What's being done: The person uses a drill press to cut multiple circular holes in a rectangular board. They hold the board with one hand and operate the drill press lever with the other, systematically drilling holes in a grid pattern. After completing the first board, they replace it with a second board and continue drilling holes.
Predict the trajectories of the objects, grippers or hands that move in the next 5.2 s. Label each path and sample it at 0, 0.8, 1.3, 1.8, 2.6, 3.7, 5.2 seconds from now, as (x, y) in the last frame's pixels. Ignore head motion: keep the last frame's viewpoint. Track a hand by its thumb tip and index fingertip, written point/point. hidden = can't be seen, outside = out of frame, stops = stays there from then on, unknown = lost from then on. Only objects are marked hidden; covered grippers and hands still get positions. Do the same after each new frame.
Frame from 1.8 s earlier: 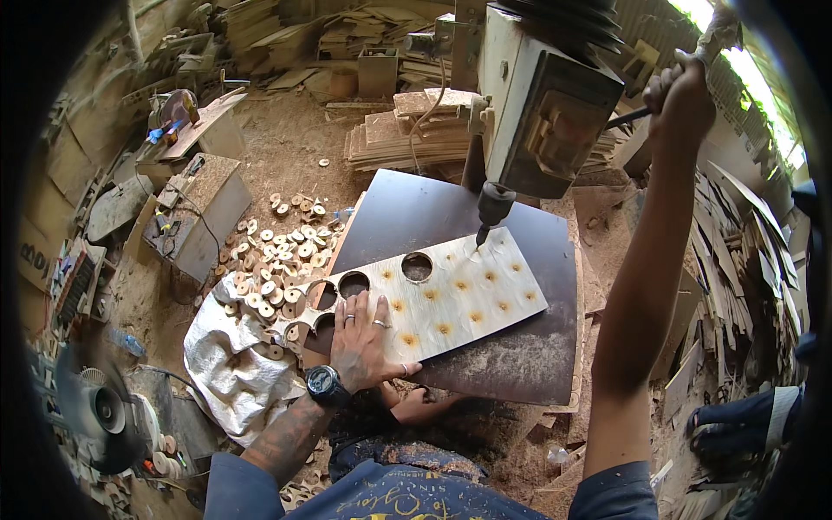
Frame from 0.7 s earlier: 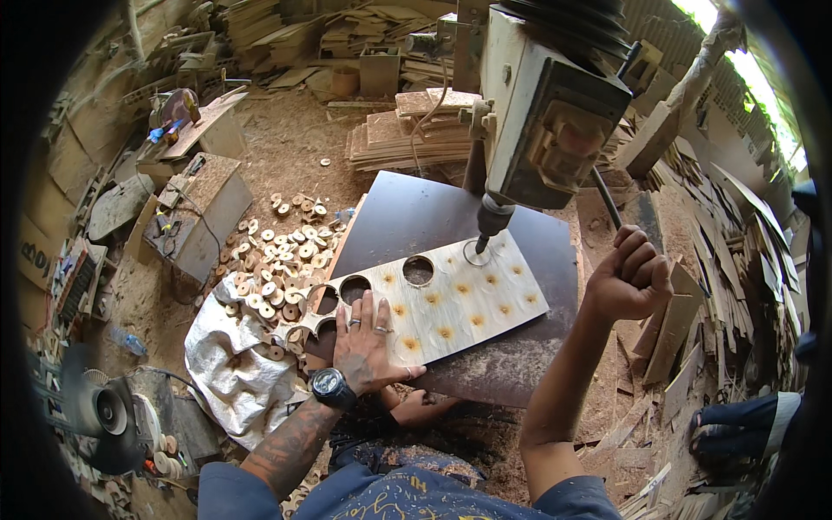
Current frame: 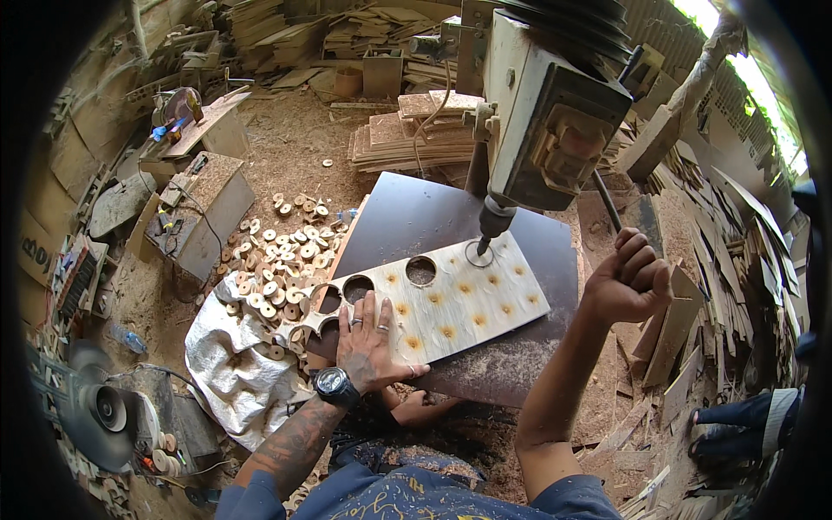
perforated plywood board: (425, 304) (375, 293) (371, 304) (390, 310) (398, 309) (399, 309) (345, 294)
drill press feed lever: (607, 203) (632, 88) (636, 88) (635, 91) (617, 189) (602, 207) (637, 85)
left hand: (422, 371)/(381, 300) (372, 363)/(326, 297) (375, 381)/(328, 318) (404, 386)/(359, 325) (427, 372)/(390, 300) (428, 369)/(392, 298) (380, 260)/(321, 242)
right hand: (665, 266)/(636, 287) (636, 17)/(649, 39) (642, 20)/(651, 41) (645, 23)/(648, 38) (685, 225)/(664, 258) (645, 276)/(622, 296) (643, 17)/(642, 31)

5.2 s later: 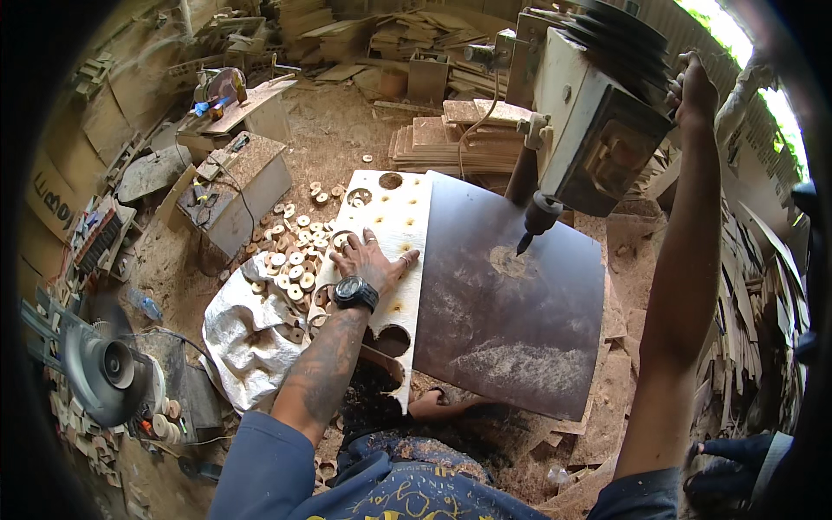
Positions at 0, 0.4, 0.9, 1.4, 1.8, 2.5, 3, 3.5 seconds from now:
perforated plywood board: (380, 283) (445, 302) (506, 315) (528, 317) (525, 317) hidden hidden (521, 320)
drill press feed lever: (673, 112) (673, 112) (674, 118) (676, 119) (666, 171) (641, 221) (644, 221) (678, 108)
left hand: (419, 254)/(361, 230) (472, 323)/(420, 277) (510, 401)/(503, 358) (491, 348)/(474, 303) (502, 366)/(473, 303) unknown
right hand: (683, 47)/(681, 61) (682, 50)/(687, 68) (688, 54)/(685, 63) (692, 55)/(689, 66) (731, 139)/(726, 167) (681, 278)/(663, 301) (692, 276)/(670, 299) (691, 53)/(687, 63)

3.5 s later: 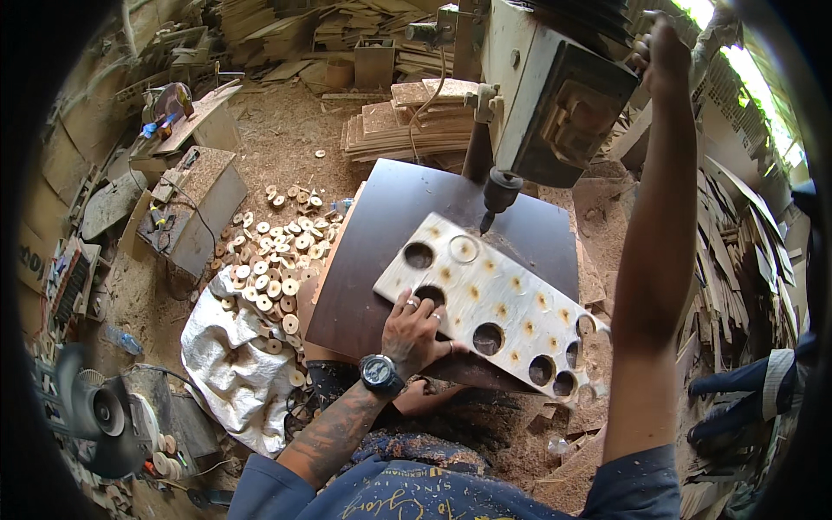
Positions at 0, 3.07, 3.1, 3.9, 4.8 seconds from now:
perforated plywood board: (494, 302) (491, 250) (491, 250) (490, 244) (342, 263)
drill press feed lever: (640, 68) (616, 183) (616, 184) (612, 185) (636, 64)
left hand: (465, 350)/(439, 307) (443, 307)/(421, 269) (443, 306)/(421, 268) (444, 303)/(420, 265) (233, 317)/(234, 277)
right hand: (651, 11)/(647, 21) (687, 228)/(660, 257) (685, 231)/(658, 259) (682, 242)/(652, 265) (640, 8)/(631, 8)

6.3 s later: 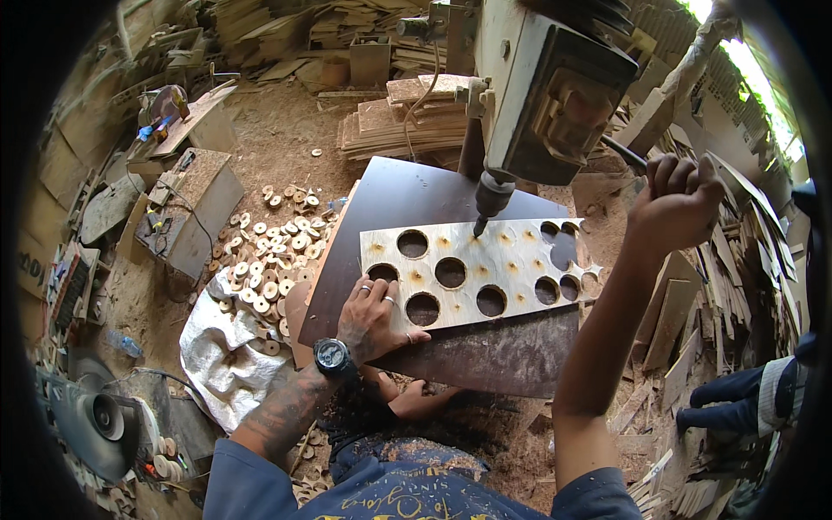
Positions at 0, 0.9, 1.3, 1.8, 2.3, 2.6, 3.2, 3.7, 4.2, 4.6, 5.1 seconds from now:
perforated plywood board: (478, 270) (475, 272) (475, 271) (439, 251) (443, 250) stops
drill press feed lever: (625, 153) (607, 182) (617, 170) (632, 55) (640, 98) (627, 139) (620, 159) (610, 170) (606, 176) (605, 176) (622, 144)
left hand: (427, 340)/(394, 285) (425, 336)/(392, 292) (426, 335)/(393, 289) (390, 318)/(353, 269) (394, 318)/(357, 274) (398, 318)/(366, 257) (400, 319)/(371, 256) stops
right hand: (708, 158)/(690, 198) (669, 245)/(639, 267) (704, 215)/(672, 242) outside/(629, 7) (675, 31)/(677, 55) (702, 119)/(694, 151) (689, 179)/(673, 216) (669, 213)/(654, 246) (659, 230)/(637, 259) (660, 231)/(637, 260) (704, 128)/(688, 146)

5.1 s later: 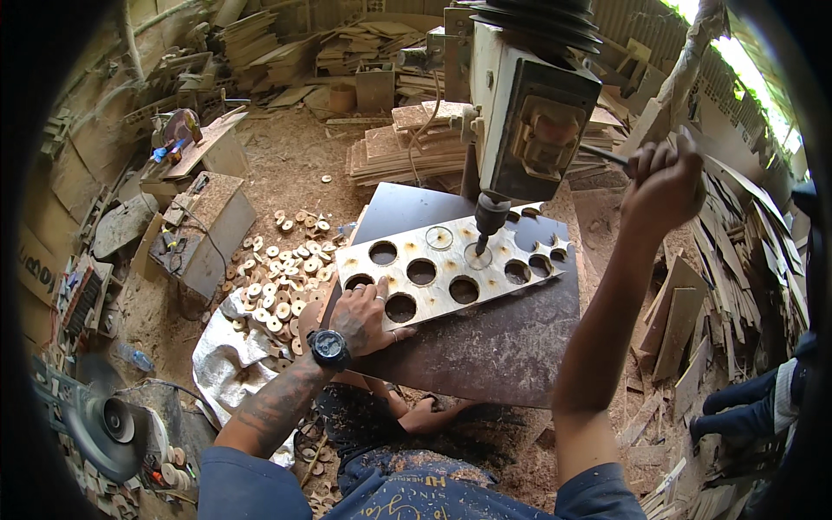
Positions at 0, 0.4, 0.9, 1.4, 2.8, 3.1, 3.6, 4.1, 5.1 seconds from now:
perforated plywood board: (451, 266) (381, 267) (388, 283) (427, 292) (430, 297) (431, 296) (406, 292) (318, 289) (424, 273)
drill press feed lever: (606, 156) (615, 76) (621, 72) (625, 75) (592, 192) (599, 183) (617, 75) (621, 68) (605, 165)
left hand: (412, 335)/(380, 279) (312, 337)/(300, 276) (300, 349)/(303, 298) (357, 361)/(358, 310) (362, 372)/(363, 313) (365, 373)/(365, 312) (336, 369)/(337, 311) (268, 373)/(258, 323) (371, 346)/(363, 295)
right hand: (682, 130)/(668, 150) (606, 8)/(607, 22) (609, 9)/(606, 21) (621, 16)/(623, 31) (648, 238)/(627, 270) (671, 218)/(646, 252) (612, 9)/(616, 28) (613, 9)/(608, 22) (676, 155)/(668, 201)

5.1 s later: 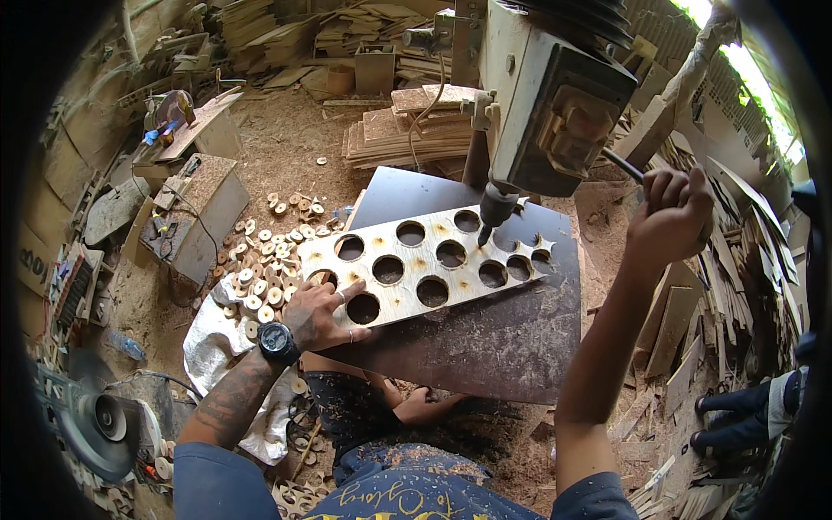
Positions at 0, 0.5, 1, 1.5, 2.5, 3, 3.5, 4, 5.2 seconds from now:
perforated plywood board: (424, 263) (423, 263) (423, 262) (421, 262) (312, 277) (413, 262) (458, 278) (464, 284) (463, 285)
drill press feed lever: (623, 164) (610, 187) (614, 182) (634, 78) (632, 70) (628, 65) (631, 71) (632, 136) (615, 186)
left hand: (367, 339)/(359, 285) (368, 339)/(358, 285) (371, 339)/(361, 287) (363, 339)/(354, 285) (255, 360)/(244, 313) (369, 347)/(363, 315) (413, 357)/(413, 340) (429, 368)/(416, 314) (439, 359)/(405, 295)
right hand: (696, 162)/(685, 207) (667, 233)/(645, 267) (689, 228)/(657, 255) (638, 10)/(645, 32) (628, 10)/(620, 18) (627, 9)/(620, 16) (632, 12)/(630, 24) (693, 90)/(692, 125) (695, 235)/(659, 259)

